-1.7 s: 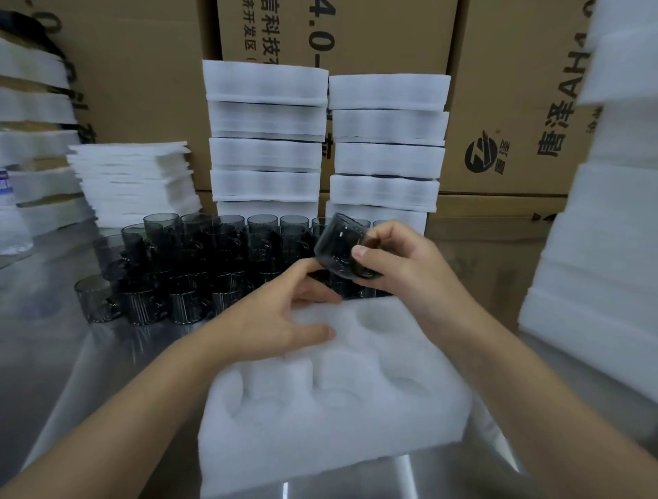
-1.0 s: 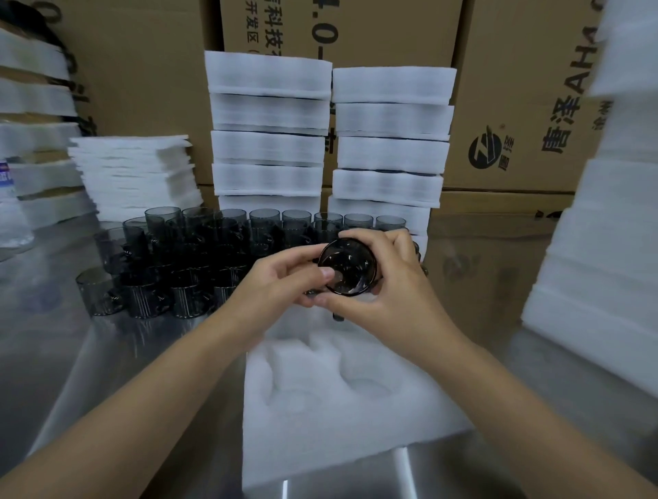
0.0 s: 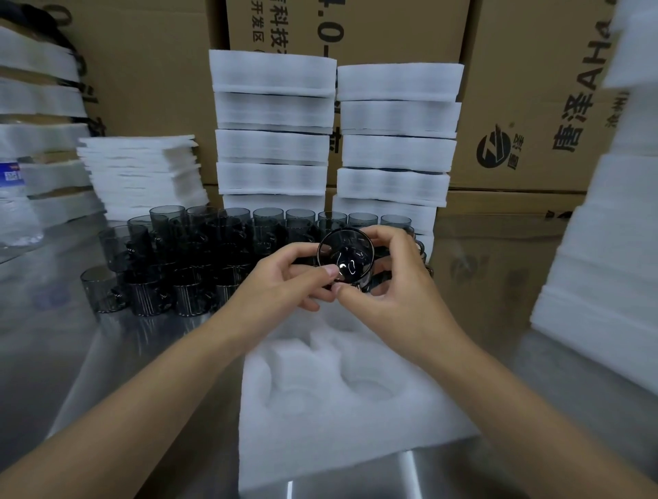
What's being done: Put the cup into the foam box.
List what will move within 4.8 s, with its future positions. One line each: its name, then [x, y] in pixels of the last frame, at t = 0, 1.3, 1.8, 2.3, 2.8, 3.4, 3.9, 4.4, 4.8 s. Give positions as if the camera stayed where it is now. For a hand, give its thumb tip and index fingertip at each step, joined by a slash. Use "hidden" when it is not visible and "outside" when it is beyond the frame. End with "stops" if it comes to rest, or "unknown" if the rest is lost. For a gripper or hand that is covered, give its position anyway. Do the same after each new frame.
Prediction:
smoked glass cup with handle: [345, 258] [342, 263] [295, 297] [296, 297] [279, 311] [291, 322] stops
left hand: [341, 270]/[335, 247] [330, 268]/[332, 251] [284, 269]/[304, 284] [285, 293]/[301, 282] [286, 267]/[294, 275] [351, 333]/[352, 295] [350, 348]/[359, 314] [247, 290]/[241, 269] [262, 302]/[242, 272]
right hand: [332, 284]/[353, 234] [328, 295]/[350, 234] [312, 299]/[306, 267] [302, 324]/[301, 262] [304, 324]/[296, 269] [348, 253]/[332, 258] [337, 302]/[325, 310] [337, 310]/[323, 321] [332, 311]/[322, 322]

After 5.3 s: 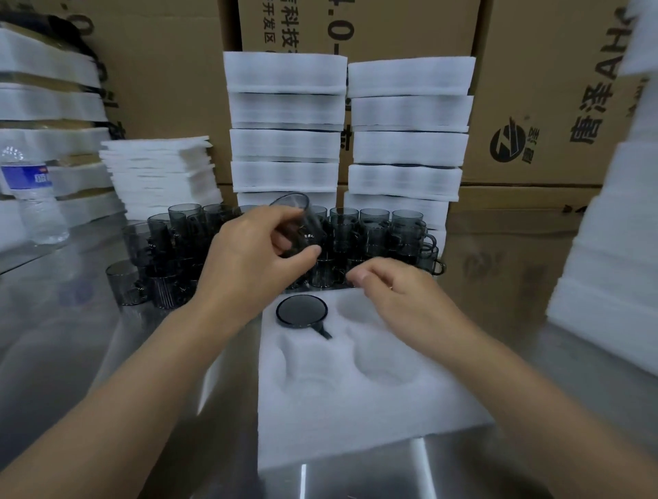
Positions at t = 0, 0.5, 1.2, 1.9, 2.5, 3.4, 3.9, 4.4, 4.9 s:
smoked glass cup with handle: [297, 223] [354, 250] [363, 251] [356, 270] [357, 276] [353, 269] [355, 269] [356, 271] [352, 277]
left hand: [320, 244]/[305, 205] [359, 293]/[370, 255] [358, 289]/[351, 217] [370, 303]/[364, 239] [375, 314]/[370, 250] [373, 306]/[355, 244] [381, 304]/[354, 244] [377, 307]/[356, 245] [374, 310]/[350, 230]
right hand: [357, 269]/[342, 279] [369, 240]/[369, 248] [377, 238]/[369, 244] [364, 245]/[353, 255] [368, 245]/[355, 252] [376, 236]/[360, 253] [378, 235]/[364, 253] [375, 237]/[364, 254] [371, 246]/[361, 253]

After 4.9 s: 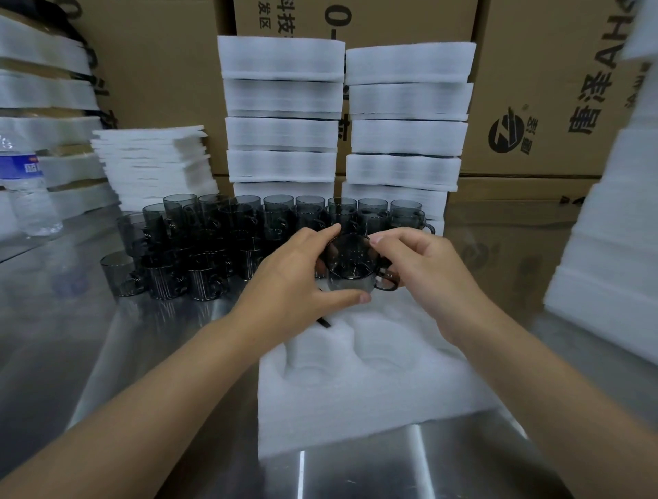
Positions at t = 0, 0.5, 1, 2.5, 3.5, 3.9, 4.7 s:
smoked glass cup with handle: [352, 264] [354, 269] [358, 278] [361, 296] stops
smoked glass cup with handle: [205, 276] [205, 276] [205, 276] [205, 276] [264, 232] [330, 240] [366, 234]
left hand: [373, 298]/[348, 219] [367, 293]/[353, 223] [369, 298]/[359, 232] [212, 273]/[215, 263] [285, 240]/[273, 190] [340, 258]/[344, 205] [351, 282]/[377, 220]
right hand: [370, 234]/[360, 241] [378, 238]/[373, 254] [373, 243]/[374, 260] [368, 267]/[362, 277] [365, 267]/[361, 278] [371, 258]/[362, 267] [376, 224]/[372, 237]

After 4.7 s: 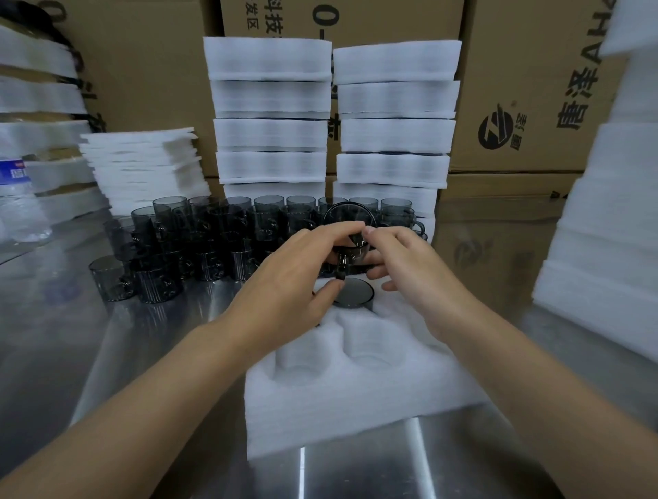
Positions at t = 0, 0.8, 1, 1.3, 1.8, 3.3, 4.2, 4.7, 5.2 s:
smoked glass cup with handle: [349, 233] [352, 241] [343, 246] [341, 252] [334, 263] [334, 272] [337, 273] [361, 242] [419, 242]
left hand: [340, 281]/[363, 218] [343, 274]/[322, 199] [349, 280]/[338, 222] [351, 290]/[348, 236] [355, 301]/[354, 237] [362, 318]/[362, 273] [361, 319]/[361, 269] [356, 292]/[351, 226] [350, 290]/[358, 253]
right hand: [363, 222]/[360, 236] [366, 220]/[370, 237] [356, 224]/[357, 237] [352, 226]/[352, 234] [344, 232]/[340, 239] [335, 231]/[339, 251] [338, 229]/[341, 254] [376, 202]/[374, 235] [434, 207]/[439, 242]

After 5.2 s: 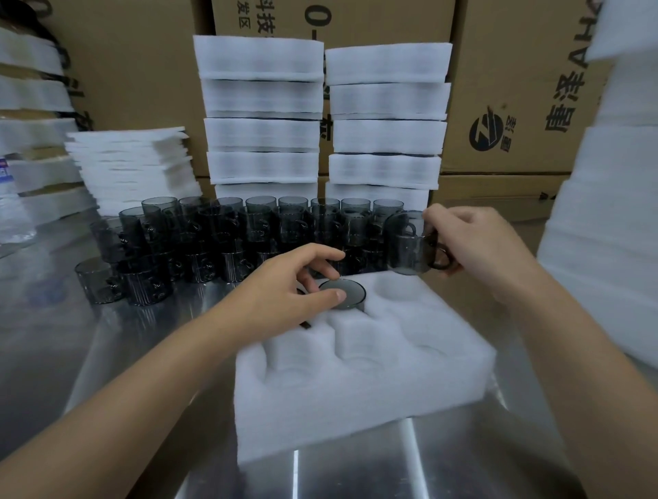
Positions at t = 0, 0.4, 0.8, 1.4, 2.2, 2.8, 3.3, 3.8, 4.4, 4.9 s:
smoked glass cup with handle: [410, 243] [394, 268] [396, 279] [396, 288] stops
smoked glass cup with handle: [145, 281] [145, 281] [145, 281] [145, 281] [145, 281] [170, 287] [212, 292] [227, 282] [263, 225] [326, 259]
left hand: [342, 291]/[349, 254] [342, 290]/[351, 259] [342, 291]/[351, 262] [343, 292]/[353, 281] [235, 261]/[220, 233] [239, 293]/[226, 269] [244, 291]/[262, 263] [238, 293]/[251, 245] [287, 249]/[283, 193] [345, 294]/[353, 215]
right hand: [425, 209]/[431, 243] [404, 235]/[424, 271] [409, 252]/[426, 282] [355, 282]/[351, 262] [352, 284]/[349, 265] [352, 283]/[349, 264] [353, 284]/[350, 264] [354, 283]/[350, 264] [357, 251]/[349, 257] [326, 250]/[335, 241]

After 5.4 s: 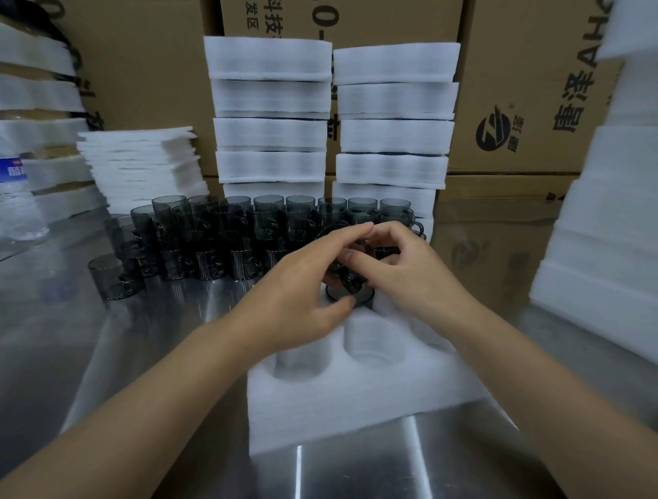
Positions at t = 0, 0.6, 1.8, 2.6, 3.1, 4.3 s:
smoked glass cup with handle: [351, 262] [353, 251] [354, 238] [355, 244] [360, 248] [365, 246]
left hand: [351, 300]/[377, 222] [341, 255]/[340, 202] [324, 239]/[336, 230] [326, 250]/[337, 231] [339, 262]/[340, 230] [341, 258]/[345, 232]
right hand: [337, 251]/[350, 236] [363, 231]/[362, 236] [376, 229]/[367, 218] [382, 235]/[364, 216] [379, 233]/[367, 215] [386, 235]/[369, 217]

